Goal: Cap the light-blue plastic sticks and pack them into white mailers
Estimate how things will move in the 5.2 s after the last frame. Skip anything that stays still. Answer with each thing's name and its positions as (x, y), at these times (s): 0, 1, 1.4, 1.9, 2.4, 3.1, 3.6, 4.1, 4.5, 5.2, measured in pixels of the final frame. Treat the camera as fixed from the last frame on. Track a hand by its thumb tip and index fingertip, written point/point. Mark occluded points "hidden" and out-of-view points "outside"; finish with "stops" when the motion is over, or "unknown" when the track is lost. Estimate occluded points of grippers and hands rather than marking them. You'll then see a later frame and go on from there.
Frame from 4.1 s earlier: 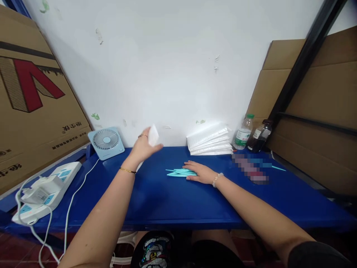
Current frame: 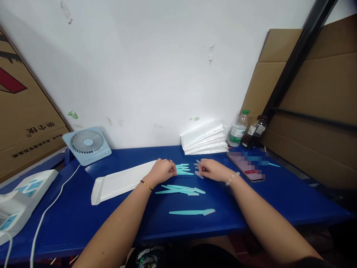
light-blue plastic stick: (192, 213) (192, 213) (192, 213) (192, 213) (192, 213) (189, 187) (182, 174) (178, 163) (178, 163) (181, 187)
light-blue plastic stick: (180, 190) (180, 190) (180, 190) (184, 189) (181, 175) (177, 176) stops
light-blue plastic stick: hidden (174, 197) (182, 176) hidden hidden hidden hidden hidden hidden hidden
clear plastic cap: hidden hidden hidden hidden hidden (197, 166) (195, 170) (198, 160) (195, 163) (194, 183)
left hand: (176, 174)/(174, 175) (179, 183)/(174, 176) (181, 180)/(175, 182) (183, 191)/(181, 187) (177, 174)/(176, 177) (180, 189)/(181, 189) (179, 177)/(178, 180) (172, 164)/(172, 168) (173, 163)/(173, 168) (176, 178)/(176, 178)
right hand: (200, 174)/(202, 174) (192, 183)/(192, 179) (191, 178)/(195, 176) (196, 173)/(198, 174) (197, 175)/(199, 176) (199, 166)/(200, 170) (196, 175)/(195, 174) (201, 162)/(201, 162) (198, 165)/(201, 167) (201, 179)/(202, 177)

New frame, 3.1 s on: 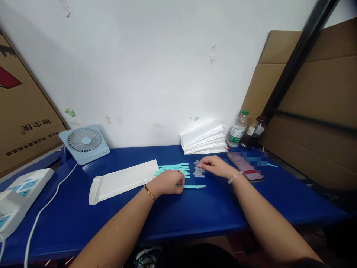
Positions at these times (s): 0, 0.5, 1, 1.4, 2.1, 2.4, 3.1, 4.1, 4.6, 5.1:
light-blue plastic stick: (189, 187) (182, 173) (178, 163) (177, 163) (181, 187) stops
light-blue plastic stick: (178, 175) (178, 175) (178, 175) (178, 175) (177, 176) (178, 175) (180, 170) (182, 182) stops
light-blue plastic stick: hidden hidden hidden hidden hidden hidden hidden (177, 174) (179, 173) (179, 165)
clear plastic cap: (197, 165) (196, 170) (199, 160) (196, 162) (194, 183) stops
clear plastic cap: hidden hidden hidden hidden (199, 175) (196, 172) (195, 166) (192, 179) stops
clear plastic cap: hidden hidden hidden hidden hidden hidden hidden (194, 174) (194, 172) (197, 159)
left hand: (180, 188)/(181, 189) (179, 177)/(178, 180) (172, 164)/(172, 168) (173, 163)/(173, 167) (176, 178)/(176, 177) (175, 174)/(175, 176) (180, 169)/(178, 174) (174, 174)/(174, 175) (175, 170)/(172, 176) (179, 165)/(175, 172)
right hand: (199, 166)/(200, 170) (196, 175)/(195, 173) (202, 162)/(201, 162) (198, 165)/(201, 167) (201, 179)/(201, 177) (202, 176)/(202, 176) (196, 164)/(197, 166) (196, 175)/(197, 175) (195, 171)/(197, 175) (200, 160)/(198, 160)

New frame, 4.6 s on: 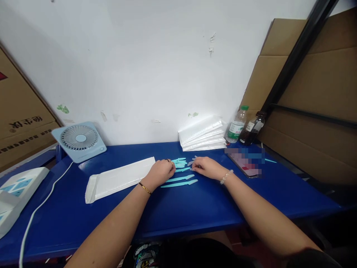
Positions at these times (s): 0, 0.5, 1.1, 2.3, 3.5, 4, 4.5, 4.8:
light-blue plastic stick: (177, 170) (177, 162) (180, 173) (177, 179) stops
light-blue plastic stick: hidden hidden hidden (179, 168) (178, 175) stops
light-blue plastic stick: hidden hidden hidden hidden (177, 160) (179, 161) (174, 176) (174, 176)
clear plastic cap: (192, 169) (195, 156) (190, 170) (190, 176) hidden hidden hidden hidden
left hand: (173, 168)/(170, 173) (177, 162)/(173, 169) (182, 169)/(179, 177) (177, 169)/(175, 170) (176, 161)/(175, 167) (178, 163)/(178, 170) (173, 165)/(173, 163) (169, 166)/(170, 163)
right hand: (193, 168)/(195, 172) (198, 157)/(197, 157) (195, 171)/(192, 170) (193, 170)/(192, 170) (199, 154)/(197, 154) (195, 158)/(192, 158) (202, 166)/(206, 166) (201, 170)/(203, 171)

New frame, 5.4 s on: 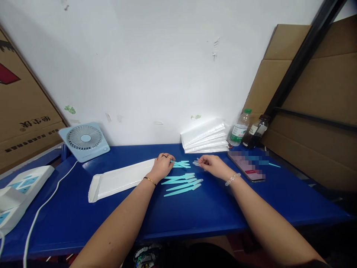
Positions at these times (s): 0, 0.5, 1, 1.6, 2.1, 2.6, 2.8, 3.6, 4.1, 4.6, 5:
light-blue plastic stick: (175, 165) (178, 159) (179, 162) (179, 164) (180, 169) (181, 176) (181, 176) (181, 176) hidden hidden hidden
clear plastic cap: (197, 164) (196, 158) (196, 157) (194, 159) (191, 165) hidden hidden hidden hidden hidden hidden
left hand: (173, 162)/(175, 161) (176, 160)/(175, 163) (179, 164)/(171, 171) (179, 167)/(171, 173) (183, 171)/(174, 177) (179, 170)/(178, 173) (174, 169)/(174, 169) (176, 165)/(174, 166) (174, 166)/(175, 166) (172, 166)/(171, 168) (174, 163)/(173, 164)
right hand: (200, 165)/(200, 166) (202, 158)/(202, 161) (203, 157)/(201, 157) (204, 158)/(200, 159) (196, 166)/(192, 166) (202, 165)/(201, 164) (202, 166)/(202, 167) (196, 162)/(197, 163) (201, 160)/(201, 161) (199, 162)/(198, 163) (198, 163)/(199, 165)

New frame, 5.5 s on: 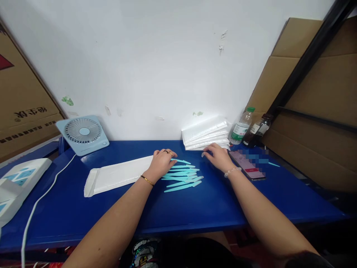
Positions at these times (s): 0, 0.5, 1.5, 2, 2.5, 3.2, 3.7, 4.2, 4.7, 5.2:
bunch of light-blue plastic sticks: hidden hidden hidden hidden hidden (184, 176) (185, 174) (186, 173) (199, 149) (198, 169)
clear plastic cap: (202, 155) (196, 157) (198, 154) (195, 150) (196, 149) (191, 159) hidden hidden hidden hidden
left hand: (175, 160)/(176, 159) (172, 161)/(171, 163) (175, 159)/(173, 161) (175, 158)/(174, 160) (176, 158)/(174, 159) (181, 176)/(178, 162) (179, 180)/(179, 175) (182, 176)/(181, 171) (200, 139)/(205, 123) (210, 141)/(204, 127)
right hand: (204, 154)/(204, 154) (200, 158)/(201, 159) (199, 152)/(199, 152) (199, 148)/(199, 149) (200, 147)/(199, 148) (194, 157)/(194, 160) (190, 178)/(187, 174) (188, 176)/(185, 172) (191, 158)/(193, 163) (188, 166)/(188, 168)

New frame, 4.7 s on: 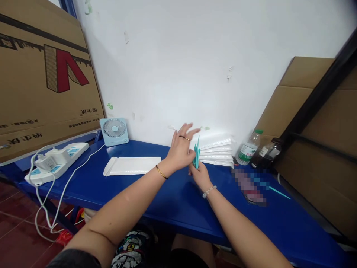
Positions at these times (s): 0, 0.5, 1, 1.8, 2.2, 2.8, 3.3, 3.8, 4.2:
white bubble mailer: (133, 166) (133, 166) (133, 166) (135, 166) (172, 181) (168, 178) (165, 178) (163, 177) (168, 173)
bunch of light-blue plastic sticks: (197, 156) (192, 173) (187, 178) (188, 164) (190, 165) (204, 177) (196, 175) (189, 178) (191, 168)
left hand: (194, 146)/(200, 134) (202, 149)/(202, 138) (203, 158)/(202, 144) (148, 178)/(153, 153) (155, 165)/(145, 152) (177, 188)/(179, 170) (176, 187)/(179, 170) (178, 187)/(180, 168) (178, 180)/(183, 166)
right hand: (189, 162)/(190, 168) (186, 170)/(185, 172) (186, 169)/(183, 166) (188, 170)/(189, 170) (191, 170)/(191, 170) (210, 179)/(207, 178) (204, 173)/(201, 173) (187, 167)/(184, 166) (194, 166)/(180, 158)

